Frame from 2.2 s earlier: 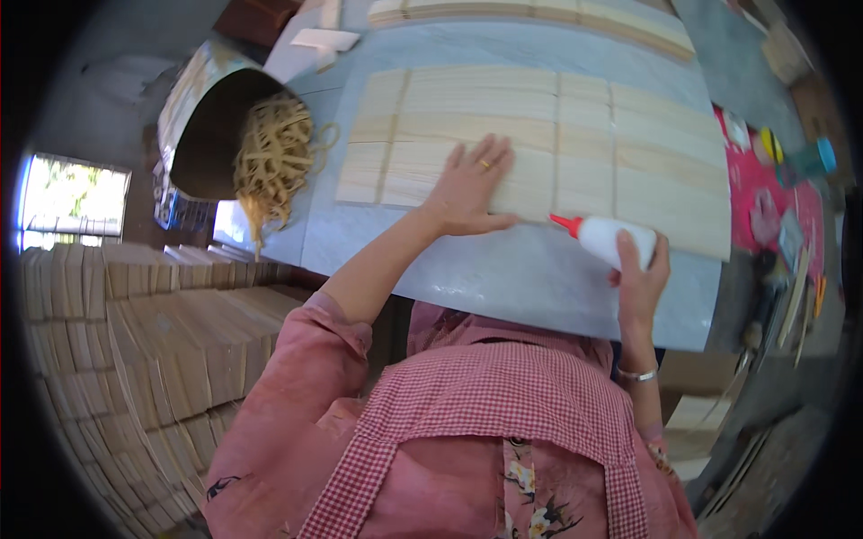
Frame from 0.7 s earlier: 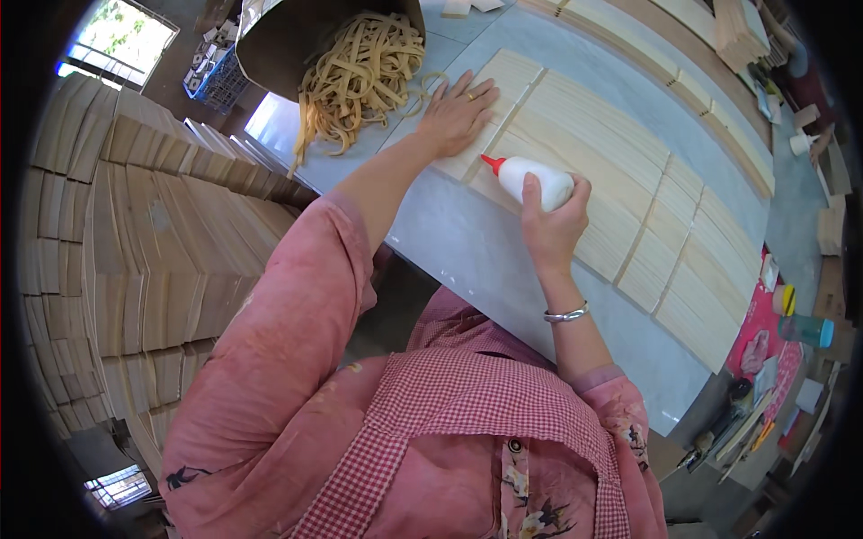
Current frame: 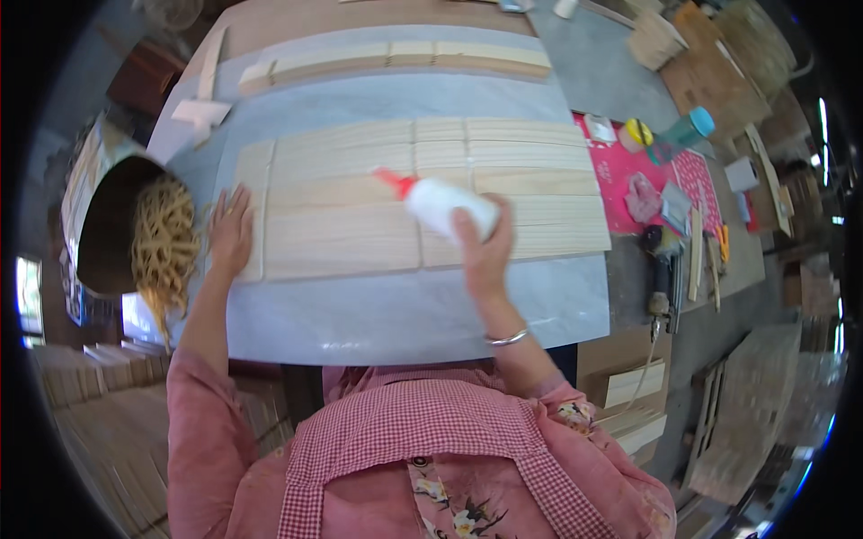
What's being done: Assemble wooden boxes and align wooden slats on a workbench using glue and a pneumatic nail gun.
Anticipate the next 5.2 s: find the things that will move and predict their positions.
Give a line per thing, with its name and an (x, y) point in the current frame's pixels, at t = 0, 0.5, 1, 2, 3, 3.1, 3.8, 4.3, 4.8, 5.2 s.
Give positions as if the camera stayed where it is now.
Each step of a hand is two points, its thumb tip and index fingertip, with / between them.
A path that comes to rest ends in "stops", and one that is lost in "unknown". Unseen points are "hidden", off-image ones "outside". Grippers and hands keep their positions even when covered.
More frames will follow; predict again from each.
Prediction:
white glue bottle with red nozzle: (448, 208) (622, 163) (622, 170) stops
grooved wooden strip (box frame): (405, 261) (405, 261) (414, 223) (422, 176) (400, 221) (400, 222) (411, 231) (423, 236) (413, 264) (429, 246)
batch of grooved wooden slats: (418, 189) (418, 189) (421, 157) (410, 126) stops
tan rubber band: hidden hidden hidden hidden hidden hidden hidden (201, 226) (211, 212) (300, 208)
left hand: (248, 214)/(246, 191) (320, 275)/(310, 223) (330, 244)/(325, 206) (285, 270)/(281, 268) (313, 264)/(307, 250) (313, 264)/(306, 249) (327, 316)/(297, 256) (338, 316)/(306, 262) (349, 322)/(316, 260) (341, 324)/(310, 259)
right hand: (454, 213)/(477, 199) (606, 174)/(625, 170) (525, 230)/(527, 197) (562, 207)/(566, 196) (416, 281)/(421, 271) (415, 280)/(421, 270) (347, 310)/(356, 296) (338, 325)/(321, 317) (230, 244)/(224, 240) (296, 230)/(305, 229)

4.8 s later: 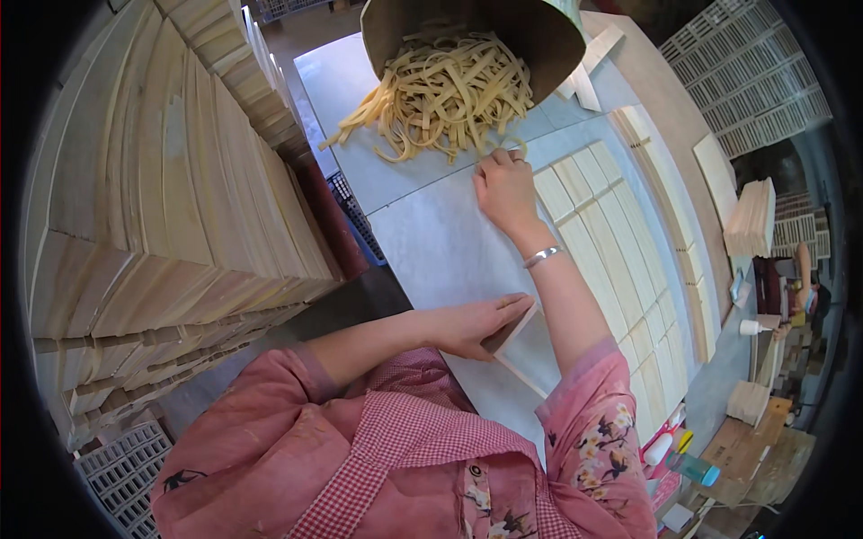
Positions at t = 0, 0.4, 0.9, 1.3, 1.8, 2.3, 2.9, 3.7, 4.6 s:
grooved wooden strip (box frame): (529, 348) (547, 358) (551, 364) (558, 361) (553, 356) (553, 357) (548, 353) (552, 375) (550, 368)
tan rubber band: (510, 146) (588, 278) (528, 313) (532, 341) hidden hidden hidden hidden hidden
left hand: (489, 354)/(532, 300) (484, 348)/(526, 289) (485, 344)/(527, 287) (487, 337)/(529, 286) (473, 333)/(520, 280) (486, 317)/(500, 295) (476, 309)/(479, 306) (480, 314)/(494, 302) (482, 331)/(499, 305)
right hand: (484, 181)/(484, 171) (561, 277)/(563, 283) (529, 318)/(536, 324) (496, 386)/(498, 383) (597, 410)/(621, 383) (585, 412)/(604, 388) (584, 406)/(602, 386) (597, 426)/(601, 411) (582, 424)/(592, 407)

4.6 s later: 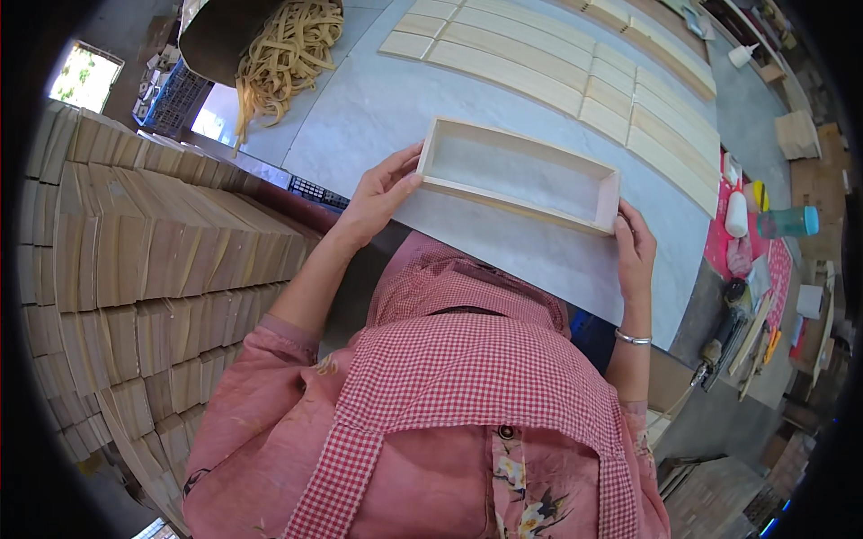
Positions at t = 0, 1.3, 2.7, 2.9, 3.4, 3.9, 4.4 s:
white glue bottle with red nozzle: (736, 213) (736, 213) (736, 213) (736, 213) (736, 213) (744, 216) (576, 188)
left hand: (418, 179)/(425, 151) (443, 123)/(453, 116) (403, 170)/(414, 164) (399, 168)/(411, 162) (371, 157)/(369, 164) (372, 162)/(370, 183) (411, 179)/(398, 191)
right hand: (617, 222)/(615, 199) (633, 201)/(632, 181) (601, 233)/(596, 242) (599, 235)/(594, 244) (701, 204)/(711, 204) (741, 219)/(748, 230) (591, 197)/(611, 174)

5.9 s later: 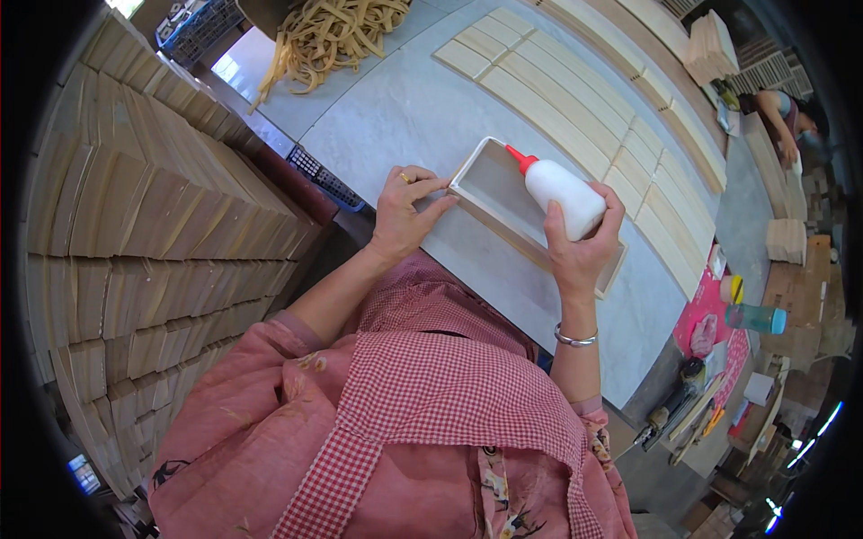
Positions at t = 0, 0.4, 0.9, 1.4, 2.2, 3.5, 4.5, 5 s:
white glue bottle with red nozzle: (562, 197) (597, 243) (597, 237) (631, 282) (637, 336) (568, 292) (629, 352) (711, 304)
left hand: (449, 201)/(449, 182) (443, 198)/(442, 180) (440, 198)/(438, 178) (438, 196)/(437, 178) (437, 193)/(435, 175) (446, 196)/(446, 180) (442, 189)/(440, 173) (414, 190)/(413, 179)
right hand: (551, 206)/(593, 186) (589, 252)/(630, 241) (588, 245)/(628, 234) (619, 285)/(657, 280) (627, 341)/(661, 336) (558, 303)/(600, 286) (615, 356)/(645, 356) (705, 307)/(711, 324)

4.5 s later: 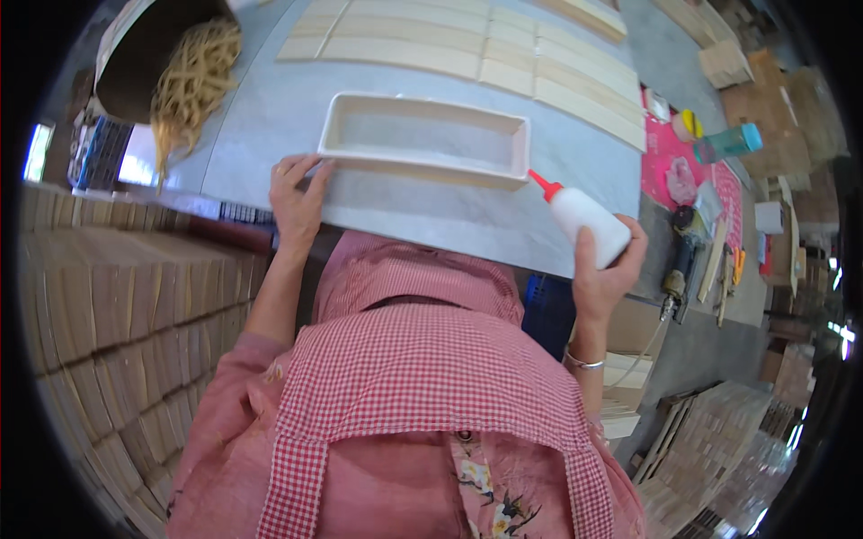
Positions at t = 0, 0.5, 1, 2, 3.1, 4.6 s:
white glue bottle with red nozzle: (588, 224) (667, 144) stops
grooved wooden strip (box frame): (426, 139) (424, 143) (424, 143) (424, 143) (412, 174) (417, 177)
flat rectangular wooden panel: hidden hidden (638, 365) (634, 376) (399, 136) (432, 138)
left hand: (328, 169)/(319, 157) (309, 185)/(304, 176) (274, 178)/(274, 172) (284, 162)/(284, 149) (323, 166)/(319, 156) (306, 169)/(304, 162)
right hand: (575, 235)/(609, 220) (662, 150)/(677, 164) (670, 158)/(672, 164) (614, 360)/(603, 382) (506, 172)/(481, 109) (526, 192)/(527, 192)

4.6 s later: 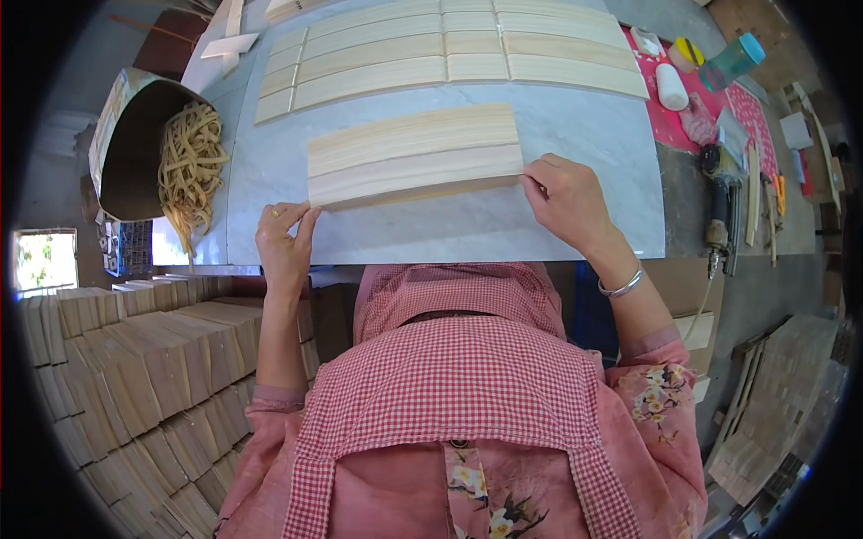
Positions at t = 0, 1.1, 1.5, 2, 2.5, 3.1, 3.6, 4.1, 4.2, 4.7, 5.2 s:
flat rectangular wooden panel: (414, 155) (456, 134) (463, 133) (460, 138) (459, 141) (438, 142) (417, 156) stops
yellow pneumatic nail gun: (720, 189) (720, 189) (720, 189) (720, 189) (720, 186) (720, 184) (730, 187) (623, 194) (620, 194) (618, 179) (609, 162)
left hand: (314, 214)/(309, 207) (492, 190)/(475, 153) (492, 189)/(477, 156) (496, 186)/(482, 154) (490, 190)/(475, 158) (512, 179)/(492, 148) (527, 171)/(513, 138) (527, 170)/(518, 131) unknown
right hand: (533, 179)/(535, 179) (515, 126)/(519, 125) (522, 132)/(523, 126) (550, 209)/(540, 177) (691, 111)/(694, 110) (708, 194)/(727, 196) (720, 193)/(727, 203) (617, 220)/(627, 220) (610, 222)/(620, 222) (602, 204)/(613, 204) (598, 186)/(610, 191)

